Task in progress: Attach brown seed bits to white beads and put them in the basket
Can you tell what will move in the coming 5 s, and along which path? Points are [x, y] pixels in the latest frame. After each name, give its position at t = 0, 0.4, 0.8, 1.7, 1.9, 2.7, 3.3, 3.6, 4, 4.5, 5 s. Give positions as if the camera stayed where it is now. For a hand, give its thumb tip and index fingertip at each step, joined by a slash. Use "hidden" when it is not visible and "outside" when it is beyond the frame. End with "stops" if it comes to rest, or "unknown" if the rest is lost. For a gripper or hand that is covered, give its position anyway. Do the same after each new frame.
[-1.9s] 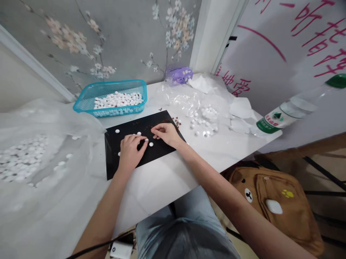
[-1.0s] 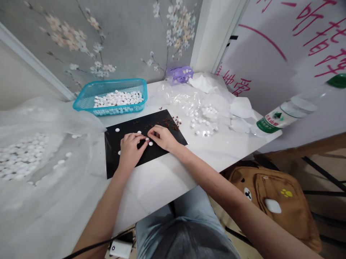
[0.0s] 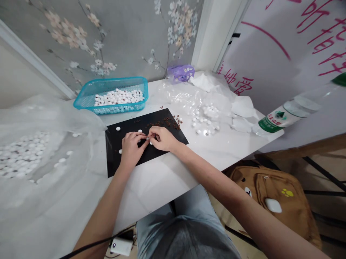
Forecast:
white bead: hidden hidden hidden [139, 140] [138, 139] [150, 139] [150, 139] [150, 139] [150, 139] hidden hidden
white bead: hidden hidden hidden hidden hidden [132, 138] [144, 137] [147, 138] [145, 138] [148, 140] [148, 140]
left hand: [148, 139]/[147, 139] [148, 139]/[147, 139] [148, 139]/[146, 139] [140, 140]/[139, 137] [139, 140]/[139, 138] [136, 137]/[136, 134] [144, 139]/[142, 132] [148, 141]/[144, 131] [145, 140]/[141, 132] [147, 141]/[144, 132] [148, 142]/[143, 132]
right hand: [152, 139]/[151, 141] [152, 140]/[150, 141] [152, 139]/[148, 141] [160, 128]/[157, 129] [159, 126]/[157, 128] [157, 128]/[153, 128] [152, 131]/[157, 126] [151, 135]/[156, 129] [150, 134]/[158, 129] [149, 136]/[155, 132] [148, 137]/[149, 132]

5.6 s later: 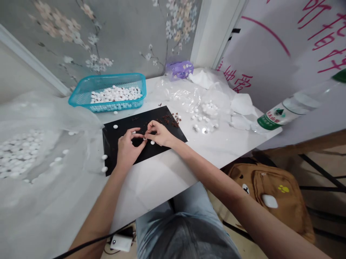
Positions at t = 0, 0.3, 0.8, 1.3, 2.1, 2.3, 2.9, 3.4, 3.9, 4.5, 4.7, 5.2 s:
white bead: [104, 169] [104, 169] [104, 169] [104, 169] [104, 169] [104, 169] [104, 169] [103, 181] [103, 191] [146, 143] [142, 142] [142, 141]
left hand: [146, 140]/[140, 130] [146, 140]/[140, 131] [146, 139]/[140, 132] [146, 139]/[140, 132] [146, 139]/[140, 132] [146, 139]/[140, 133] [145, 139]/[140, 132] [133, 136]/[130, 128] [107, 194]/[106, 188] [146, 144]/[145, 142] [142, 144]/[141, 139] [141, 143]/[139, 138]
right hand: [145, 136]/[150, 130] [146, 136]/[149, 131] [146, 135]/[148, 133] [146, 135]/[147, 133] [145, 136]/[147, 134] [146, 137]/[147, 134] [146, 136]/[145, 135] [165, 122]/[162, 120] [161, 126]/[158, 126] [159, 120]/[157, 120] [153, 126]/[151, 125] [147, 130]/[145, 131]

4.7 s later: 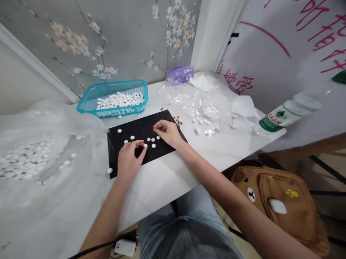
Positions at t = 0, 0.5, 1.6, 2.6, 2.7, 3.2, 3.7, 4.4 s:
right hand: [155, 130]/[154, 129] [149, 134]/[147, 135] [146, 140]/[146, 141] [153, 129]/[154, 132] [150, 133]/[151, 136] [146, 143]/[147, 144] stops

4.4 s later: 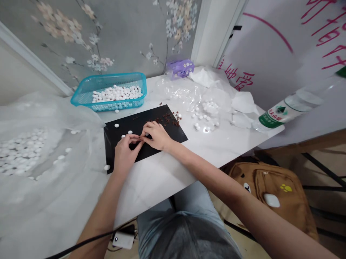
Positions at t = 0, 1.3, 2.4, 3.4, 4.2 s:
white bead: hidden hidden [124, 145] [139, 142] [139, 141]
left hand: [143, 141]/[138, 139] [143, 143]/[139, 139] [124, 147]/[126, 143] [140, 143]/[138, 139] [141, 143]/[137, 139]
right hand: [143, 138]/[143, 139] [143, 139]/[143, 135] [163, 123]/[158, 122] [147, 131]/[145, 129] [142, 140]/[139, 140]

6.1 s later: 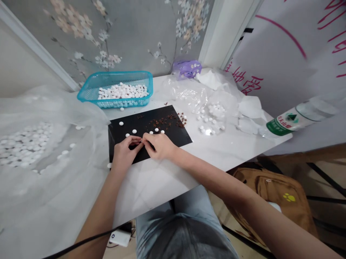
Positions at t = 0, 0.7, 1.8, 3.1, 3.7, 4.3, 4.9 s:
white bead: hidden [131, 138] [134, 139] [130, 140] [134, 138] [139, 136] hidden
left hand: [143, 143]/[141, 141] [131, 140]/[129, 133] [134, 141]/[133, 140] [130, 143]/[132, 140] [134, 141]/[133, 137] [136, 137]/[134, 131] [142, 143]/[140, 134]
right hand: [146, 144]/[144, 144] [146, 137]/[142, 137] [136, 135]/[136, 137] [129, 142]/[133, 143] [141, 134]/[136, 129] [171, 130]/[168, 131] [154, 129]/[155, 132]

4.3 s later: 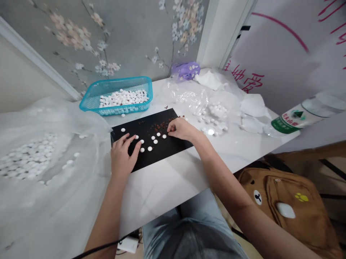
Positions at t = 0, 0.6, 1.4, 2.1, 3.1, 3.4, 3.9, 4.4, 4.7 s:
white bead: [142, 150] [145, 146] [156, 154] [156, 154] [161, 152] [161, 152] [161, 152] [161, 152] hidden
white bead: [142, 142] hidden hidden hidden [144, 151] stops
white bead: [132, 139] [132, 139] [132, 139] [132, 139] [132, 139] [132, 139] [136, 140] [142, 142] [141, 141]
left hand: [139, 143]/[136, 137] [145, 149]/[142, 140] [157, 156]/[154, 147] [156, 155]/[154, 148] [141, 145]/[141, 142] [133, 142]/[133, 136] [136, 142]/[134, 140] [142, 144]/[139, 139] [141, 144]/[139, 140]
right hand: [173, 134]/[170, 135] [156, 135]/[158, 137] [157, 152]/[158, 155] [158, 147]/[162, 145] [173, 127]/[169, 127] [174, 127]/[168, 126] [156, 132]/[151, 127] [148, 141]/[142, 136] [147, 139]/[142, 139]

